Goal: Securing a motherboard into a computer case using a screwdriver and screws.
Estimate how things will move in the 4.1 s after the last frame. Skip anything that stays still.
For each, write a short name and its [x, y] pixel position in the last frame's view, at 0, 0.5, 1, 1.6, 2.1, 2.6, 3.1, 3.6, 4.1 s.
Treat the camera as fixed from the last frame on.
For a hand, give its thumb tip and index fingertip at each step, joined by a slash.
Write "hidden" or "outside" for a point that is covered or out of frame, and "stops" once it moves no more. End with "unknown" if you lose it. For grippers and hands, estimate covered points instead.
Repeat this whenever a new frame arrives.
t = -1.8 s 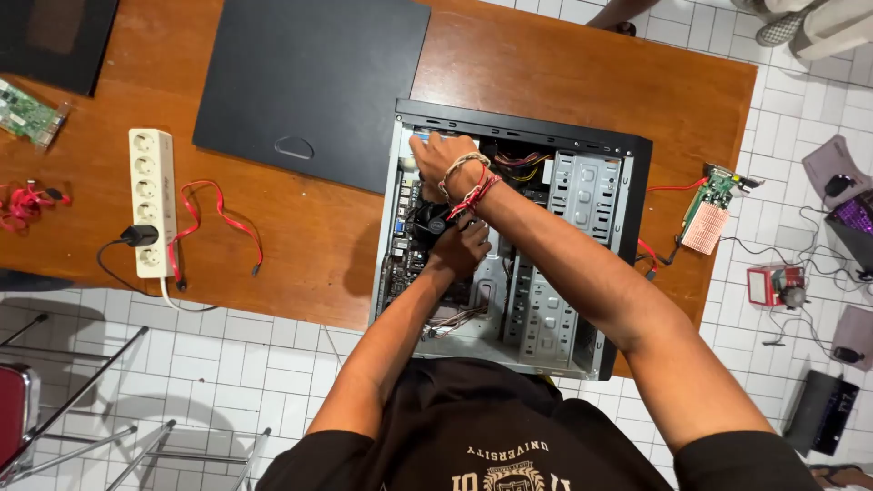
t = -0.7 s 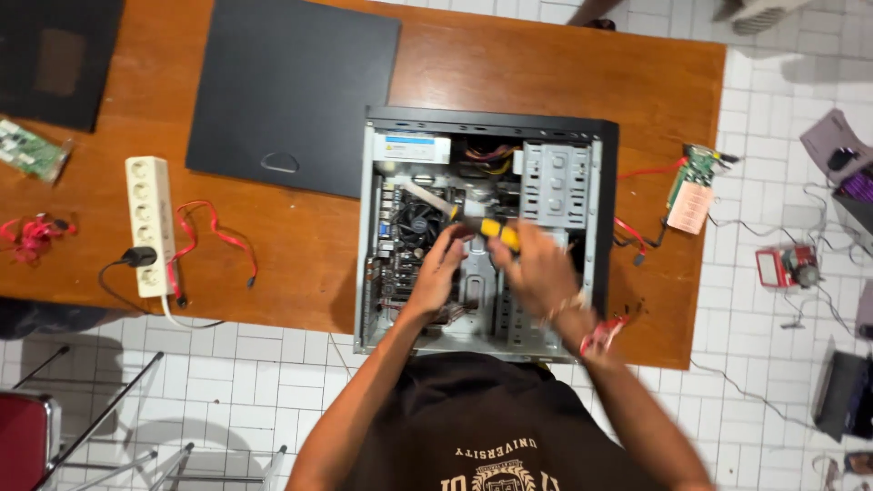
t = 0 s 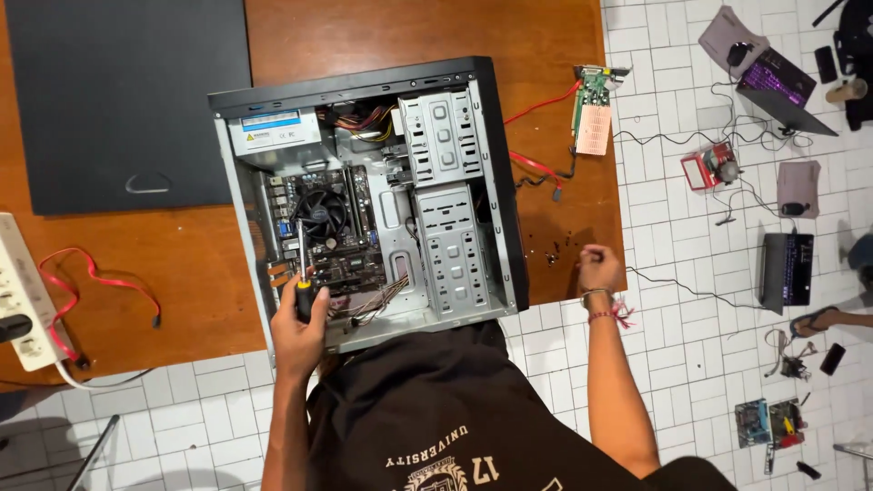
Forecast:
black and yellow screwdriver: [303, 277] [292, 286] [311, 288] [310, 291] [369, 299] [373, 297] [373, 296] [381, 295] [371, 256]
small metal screw: hidden hidden hidden hidden [438, 225] [425, 237] [425, 241] [402, 241] [304, 215]
left hand: [327, 293]/[315, 272] [307, 303]/[297, 285] [322, 305]/[314, 287] [310, 306]/[317, 281] [376, 319]/[374, 280] [373, 315]/[373, 281] [375, 316]/[374, 284] [388, 312]/[383, 286] [381, 263]/[378, 249]
right hand: [581, 252]/[582, 250] [534, 258]/[537, 251] [534, 252]/[539, 254] [545, 196]/[550, 198] [443, 224]/[439, 222] [426, 236]/[429, 231] [421, 239]/[424, 235] [401, 242]/[405, 240] [396, 315]/[403, 253]

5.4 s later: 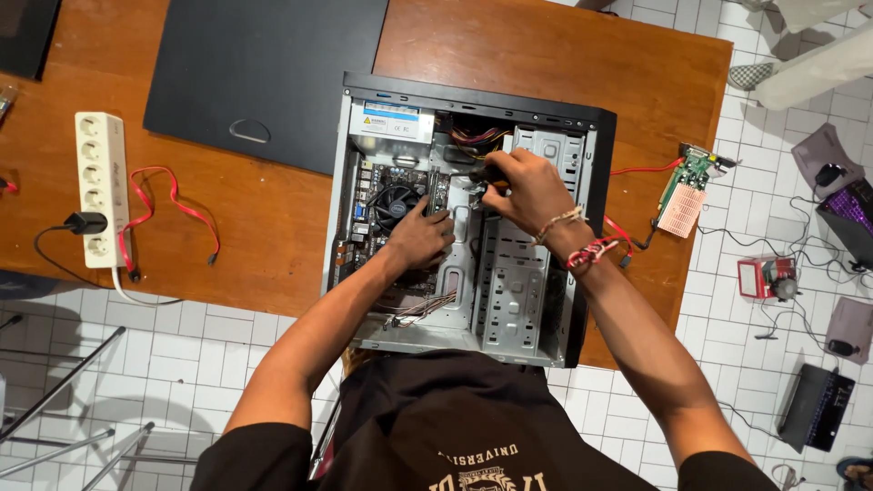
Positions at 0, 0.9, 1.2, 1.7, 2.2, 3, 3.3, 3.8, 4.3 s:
black and yellow screwdriver: [480, 169] [468, 169] [467, 168] [467, 169] [458, 168] hidden hidden hidden hidden
right hand: [493, 186]/[488, 164] [478, 182]/[472, 161] [476, 181]/[475, 162] [476, 179]/[473, 160] [474, 181]/[454, 163] [453, 164]/[467, 144] [461, 160]/[456, 134] [439, 148]/[474, 146] [443, 165]/[457, 147]

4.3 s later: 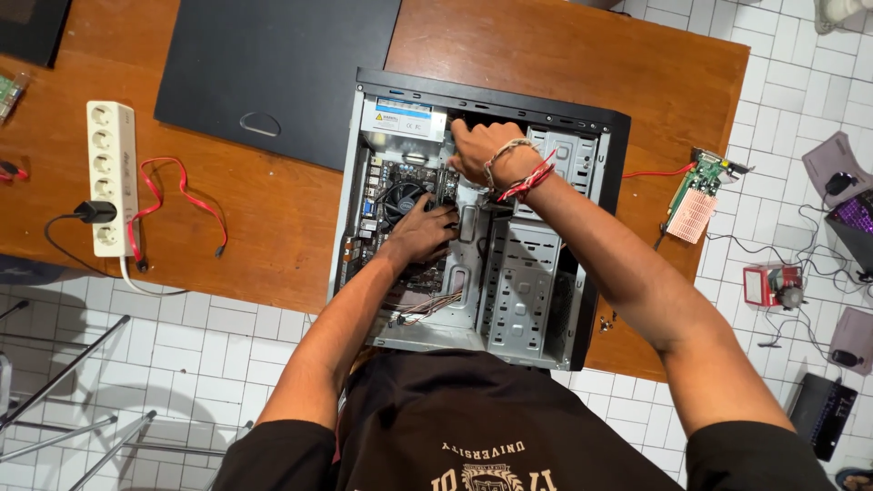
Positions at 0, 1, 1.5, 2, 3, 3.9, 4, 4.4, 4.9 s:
left hand: [446, 253]/[453, 236] [448, 250]/[454, 236] [450, 252]/[455, 236] [442, 267]/[454, 251] [446, 269]/[453, 256] [440, 281]/[452, 259] [436, 285]/[450, 259] [429, 278]/[443, 259] [433, 267]/[445, 259]
right hand: [453, 163]/[468, 145] [457, 153]/[477, 145] [458, 165]/[454, 143] [464, 155]/[461, 128] [444, 158]/[464, 142] [449, 165]/[475, 139] [459, 184]/[465, 133] [452, 161]/[475, 149] [458, 166]/[461, 138]

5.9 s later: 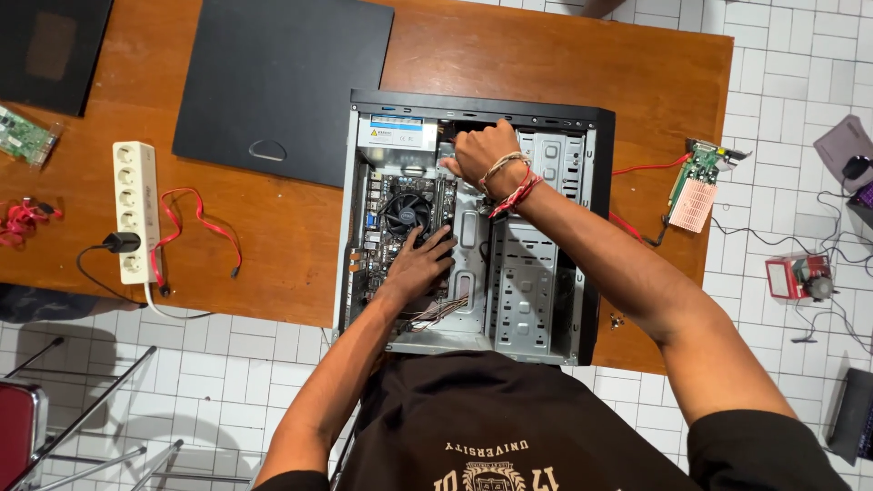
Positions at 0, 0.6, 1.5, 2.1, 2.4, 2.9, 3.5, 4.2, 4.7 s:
black and yellow screwdriver: [452, 145] [449, 145] [474, 156] [490, 267] [447, 270] [415, 296] [465, 333] [462, 351] [391, 327]
small metal screw: hidden hidden hidden hidden hidden hidden hidden [536, 322] [459, 301]
left hand: [444, 286]/[449, 264] [444, 284]/[451, 264] [450, 268]/[454, 258] [489, 271]/[500, 255] [438, 286]/[444, 273] [410, 310]/[409, 299] [460, 350]/[461, 327] [453, 370]/[451, 343] [378, 347]/[383, 326]
right hand: [448, 162]/[472, 153] [444, 167]/[469, 159] [474, 174]/[484, 147] [541, 304]/[550, 300] [647, 319]/[648, 317] [588, 314]/[596, 313] [667, 313]/[668, 308] [549, 318]/[547, 314] [467, 296]/[469, 295]

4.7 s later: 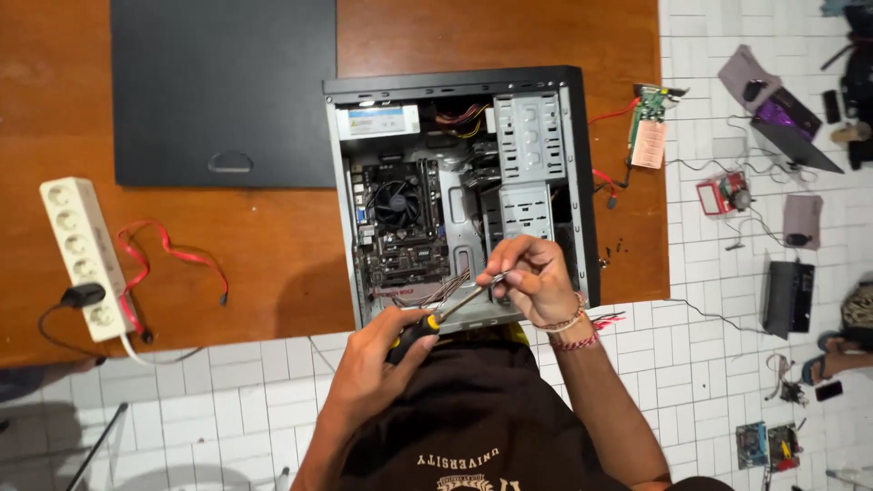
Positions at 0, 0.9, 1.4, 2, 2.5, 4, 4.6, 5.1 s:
black and yellow screwdriver: [436, 318] [410, 302] [437, 270] [501, 272] [492, 270] [483, 274] [468, 266] [462, 268]
small metal screw: [498, 278] [414, 236] [374, 216] [448, 259] hidden hidden hidden hidden
left hand: [430, 340]/[427, 319] [406, 313]/[411, 296] [443, 271]/[446, 265] [408, 250]/[402, 249] [434, 263]/[454, 254] [416, 278]/[454, 254] stops
right hand: [506, 272]/[505, 270] [421, 315]/[439, 275] [459, 324]/[478, 281] [517, 290]/[514, 266] [507, 282]/[495, 262] [490, 287]/[475, 267] [454, 263]/[484, 261] [462, 273]/[471, 258]

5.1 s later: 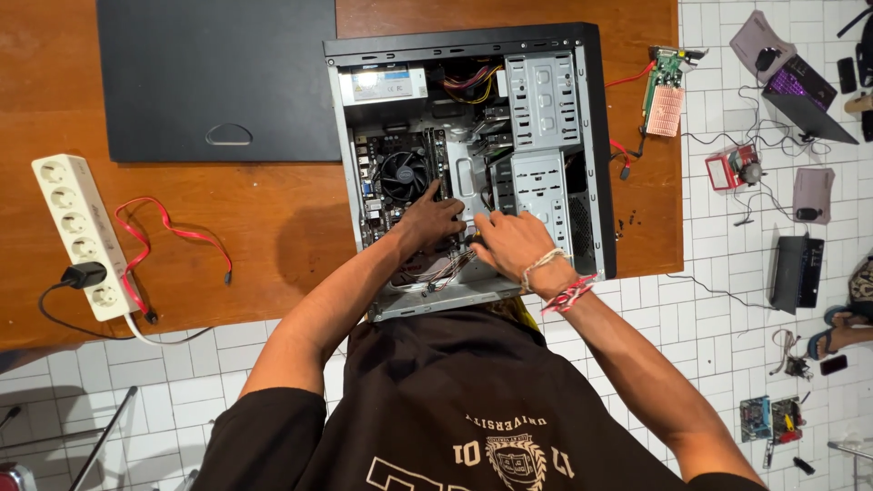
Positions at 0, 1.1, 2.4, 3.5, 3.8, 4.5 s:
left hand: [423, 253]/[463, 226] [435, 240]/[461, 226] [354, 247]/[318, 220] stops
right hand: [476, 246]/[484, 231] [485, 256]/[474, 221] [467, 250]/[480, 222] stops

